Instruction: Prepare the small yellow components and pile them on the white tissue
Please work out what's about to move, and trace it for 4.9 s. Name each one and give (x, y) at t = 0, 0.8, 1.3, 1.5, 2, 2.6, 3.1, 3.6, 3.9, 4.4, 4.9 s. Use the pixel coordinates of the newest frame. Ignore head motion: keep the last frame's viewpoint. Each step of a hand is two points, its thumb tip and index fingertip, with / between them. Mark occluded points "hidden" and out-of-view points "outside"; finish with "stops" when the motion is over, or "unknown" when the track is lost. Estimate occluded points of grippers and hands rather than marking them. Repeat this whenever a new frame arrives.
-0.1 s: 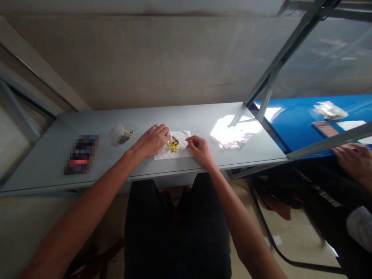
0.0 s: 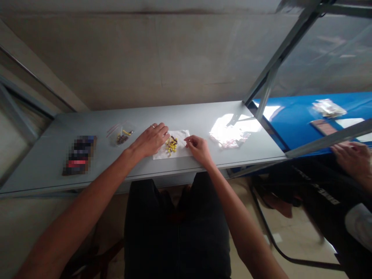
small clear zip bag of yellow components: (182, 144) (141, 139) (160, 144) (170, 144) (222, 138) hidden hidden hidden hidden hidden hidden
small clear zip bag of dark components: (121, 137) (121, 137) (121, 137) (121, 137) (121, 140) (134, 143) (156, 148) (161, 148) (155, 151) (155, 177) (161, 176)
left hand: (161, 140)/(167, 139) (146, 142)/(141, 131) (167, 150)/(158, 133) (173, 151)/(166, 131) (127, 140)/(125, 136) (118, 136)/(135, 135) (154, 145)/(159, 141) (145, 150)/(141, 147) (161, 143)/(161, 146) (162, 175)/(160, 174) (165, 167)/(166, 172)
right hand: (189, 143)/(184, 142) (189, 156)/(187, 160) (175, 143)/(173, 144) (177, 139)/(177, 141) (224, 133)/(223, 130) (198, 129)/(194, 126) (169, 136)/(170, 145) (165, 142)/(173, 146) (154, 150)/(163, 151) (160, 180)/(161, 181) (162, 174)/(166, 179)

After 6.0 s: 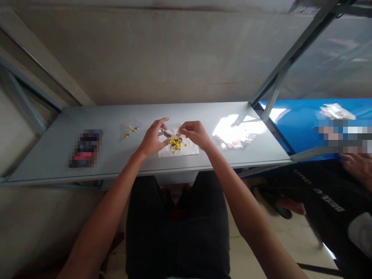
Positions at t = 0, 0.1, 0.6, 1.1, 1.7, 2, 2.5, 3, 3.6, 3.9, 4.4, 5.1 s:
small clear zip bag of dark components: (169, 133) (168, 130) (167, 131) (167, 131) (168, 131) (169, 130) (170, 128) (175, 121) (232, 133) hidden hidden hidden
left hand: (172, 140)/(170, 120) (170, 135)/(165, 119) (165, 129)/(161, 122) (162, 127)/(160, 122) (163, 127)/(160, 122) (164, 129)/(163, 126) (165, 130)/(164, 130) (158, 126)/(161, 130) (160, 134)/(160, 135) (163, 142)/(156, 141) (164, 141)/(162, 140) (163, 140)/(162, 135)
right hand: (180, 130)/(180, 133) (180, 127)/(179, 130) (179, 130)/(175, 125) (178, 134)/(176, 133) (177, 132)/(176, 131) (178, 131)/(177, 132) (176, 131)/(176, 133) (179, 127)/(181, 127) (233, 129)/(231, 129) (223, 130)/(224, 128) (195, 138)/(193, 138) (195, 140)/(190, 138)

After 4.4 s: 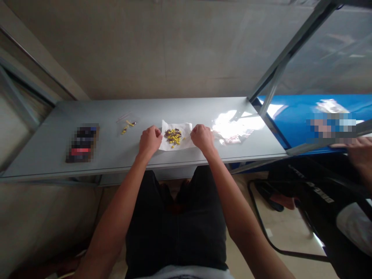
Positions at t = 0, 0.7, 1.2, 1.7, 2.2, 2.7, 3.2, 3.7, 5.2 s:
small clear zip bag of yellow components: (123, 129) (123, 129) (123, 129) (123, 129) (120, 125) (157, 137) (155, 142) (135, 147) (169, 122)
left hand: (162, 137)/(160, 136) (161, 135)/(160, 130) (162, 132)/(165, 126) (148, 130)/(152, 127) (123, 124)/(124, 125) (153, 128)/(156, 131) (160, 141)/(157, 140) (133, 141)/(136, 145) (162, 122)/(160, 115)
right hand: (194, 134)/(192, 133) (193, 135)/(188, 133) (192, 128)/(189, 126) (196, 129)/(192, 127) (201, 129)/(196, 127) (166, 134)/(168, 141) (150, 135)/(160, 141) (137, 140)/(143, 146) (178, 128)/(177, 120)

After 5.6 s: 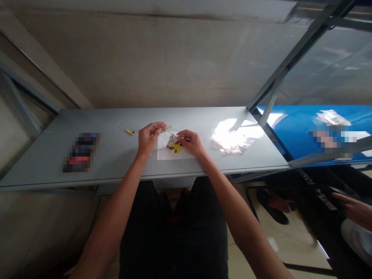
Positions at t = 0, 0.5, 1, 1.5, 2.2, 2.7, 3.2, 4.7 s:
small clear zip bag of yellow components: (169, 133) (169, 132) (170, 134) (171, 134) (173, 134) (173, 138) (180, 132) hidden
small clear zip bag of yellow components: (128, 130) (128, 130) (128, 130) (128, 130) (128, 130) (128, 130) (128, 130) (148, 137)
left hand: (163, 129)/(163, 124) (166, 128)/(164, 123) (169, 126)/(167, 127) (171, 125)/(171, 127) (175, 126)/(172, 122) (169, 134)/(168, 135) (151, 130)/(152, 128) (139, 135)/(144, 137)
right hand: (177, 138)/(177, 136) (178, 137)/(177, 138) (179, 137)/(177, 138) (178, 138)/(177, 138) (179, 138)/(177, 137) (178, 137)/(177, 138) (184, 132)/(182, 132) (168, 132)/(170, 141)

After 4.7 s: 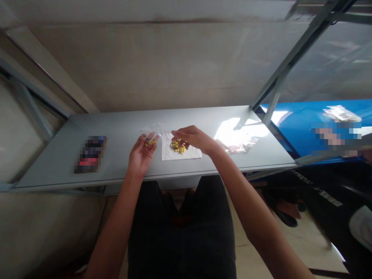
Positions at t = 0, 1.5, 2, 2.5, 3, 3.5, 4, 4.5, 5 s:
small clear zip bag of yellow components: (153, 138) (160, 155) (170, 153) (170, 140) (163, 140) (167, 138) (169, 140) (173, 136) (184, 123)
left hand: (145, 136)/(149, 138) (156, 150)/(156, 154) (163, 152)/(162, 156) (167, 143)/(164, 140) (161, 136)/(158, 133) (165, 132)/(163, 128) (163, 131)/(163, 131) (170, 137)/(170, 138) (160, 134)/(161, 136)
right hand: (173, 132)/(175, 141) (162, 149)/(160, 154) (178, 150)/(174, 155) (176, 139)/(177, 140) (177, 141)/(175, 132) (178, 138)/(177, 137) (179, 138)/(180, 138) (178, 137)/(179, 138) (190, 129)/(189, 129)

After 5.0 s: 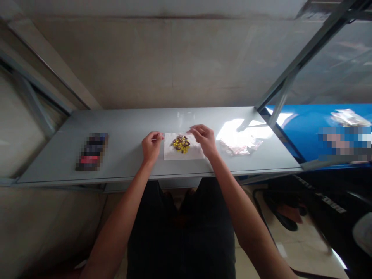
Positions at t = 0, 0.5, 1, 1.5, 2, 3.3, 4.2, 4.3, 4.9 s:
small clear zip bag of yellow components: (187, 122) (236, 143) hidden hidden hidden hidden hidden hidden hidden
left hand: (162, 133)/(163, 136) (161, 135)/(162, 137) (160, 135)/(161, 137) (160, 135)/(162, 137) (178, 151)/(169, 131) (175, 157)/(174, 144) (175, 156)/(170, 139) (170, 151)/(164, 136) (170, 154)/(168, 144)
right hand: (193, 130)/(192, 129) (239, 139)/(240, 138) (234, 146)/(231, 144) (235, 146)/(231, 143) (206, 140)/(200, 134) (173, 157)/(175, 150) (183, 144)/(182, 144) (195, 139)/(193, 139) (188, 137)/(185, 137)

